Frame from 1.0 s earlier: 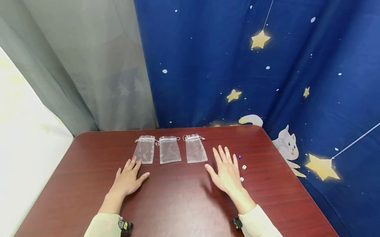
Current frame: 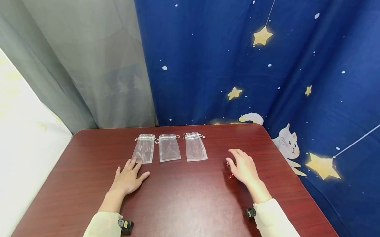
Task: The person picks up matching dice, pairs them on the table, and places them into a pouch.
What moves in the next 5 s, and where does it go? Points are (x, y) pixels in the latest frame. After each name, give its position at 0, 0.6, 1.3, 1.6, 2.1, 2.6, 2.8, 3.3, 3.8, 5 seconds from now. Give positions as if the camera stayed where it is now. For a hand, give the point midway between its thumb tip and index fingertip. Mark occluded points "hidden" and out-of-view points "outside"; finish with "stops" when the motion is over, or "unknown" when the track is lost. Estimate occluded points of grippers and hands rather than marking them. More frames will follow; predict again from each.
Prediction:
blue die: hidden hidden (235, 161) (227, 159) (206, 162) (184, 171) (177, 174) (159, 185) hidden (153, 189)
right hand: (225, 155) (231, 162) (233, 162) (223, 160) (202, 164) (180, 172) (173, 176) (157, 187) (149, 191) (160, 176)

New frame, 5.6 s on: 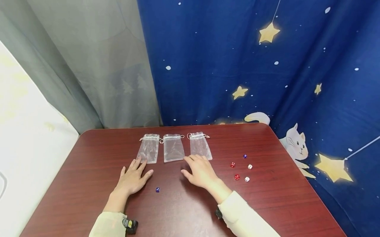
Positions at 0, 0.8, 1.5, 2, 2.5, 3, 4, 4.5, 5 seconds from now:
blue die: (245, 156) (245, 156) (245, 156) hidden hidden hidden (245, 155) (244, 154) (239, 151)
right hand: (179, 164) (197, 157) (211, 155) (222, 154) (234, 152) (243, 152) (242, 157) (241, 156) (235, 153)

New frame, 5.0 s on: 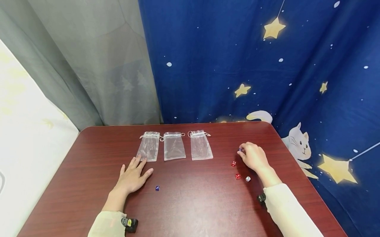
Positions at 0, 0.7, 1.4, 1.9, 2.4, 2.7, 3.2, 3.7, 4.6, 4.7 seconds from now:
blue die: (240, 150) (227, 152) (213, 157) (198, 164) (179, 175) (172, 181) (168, 185) stops
right hand: (237, 152) (222, 154) (209, 159) (193, 165) (176, 177) (169, 184) (164, 187) (165, 187) (165, 178) (166, 176)

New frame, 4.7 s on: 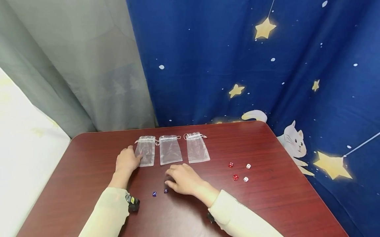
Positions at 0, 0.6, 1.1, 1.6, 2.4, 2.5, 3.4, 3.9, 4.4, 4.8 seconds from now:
sheer white drawstring pouch: (146, 151) (145, 150) (153, 151) (162, 154) (161, 156) (161, 157) (159, 165) (158, 162) (155, 158) (154, 160)
left hand: (132, 152) (133, 157) (139, 158) (146, 162) (143, 149) (144, 150) (144, 157) (142, 160) (138, 157) (137, 158)
right hand: (162, 181) (164, 169) (167, 159) (170, 151) (169, 155) (169, 155) (165, 160) (164, 161) (159, 172) (152, 187)

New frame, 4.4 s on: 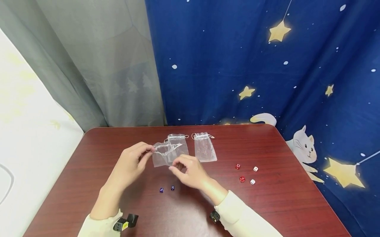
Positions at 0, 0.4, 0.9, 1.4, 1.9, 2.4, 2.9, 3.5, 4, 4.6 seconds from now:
blue die: (161, 190) (161, 190) (161, 190) (161, 189) (165, 177) (169, 160) (165, 157) (166, 171) stops
sheer white drawstring pouch: (164, 155) (164, 156) (164, 158) (164, 159) (163, 160) (163, 161) (166, 161) (160, 161) stops
right hand: (168, 169) (160, 183) (158, 192) (159, 193) (162, 180) (166, 163) (163, 154) (169, 152) (173, 160) (170, 177)

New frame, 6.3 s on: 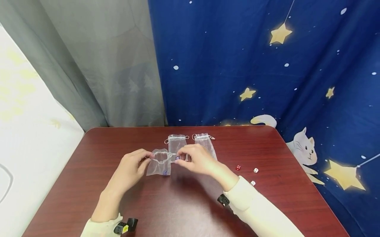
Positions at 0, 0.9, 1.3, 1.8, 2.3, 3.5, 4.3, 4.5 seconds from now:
blue die: (165, 173) (164, 174) (171, 171) (165, 157) (168, 173) (141, 169) (145, 159) (145, 159)
blue die: (178, 159) (175, 167) (173, 171) (168, 157) (171, 173) (143, 169) (147, 159) (147, 159)
sheer white drawstring pouch: (160, 163) (163, 164) (165, 162) (162, 154) (164, 160) (136, 159) (143, 150) (143, 150)
left hand: (148, 159) (155, 161) (155, 159) (145, 151) (139, 150) (103, 150) (119, 148) (132, 152)
right hand: (173, 161) (168, 159) (169, 161) (173, 155) (180, 150) (156, 148) (160, 149) (167, 153)

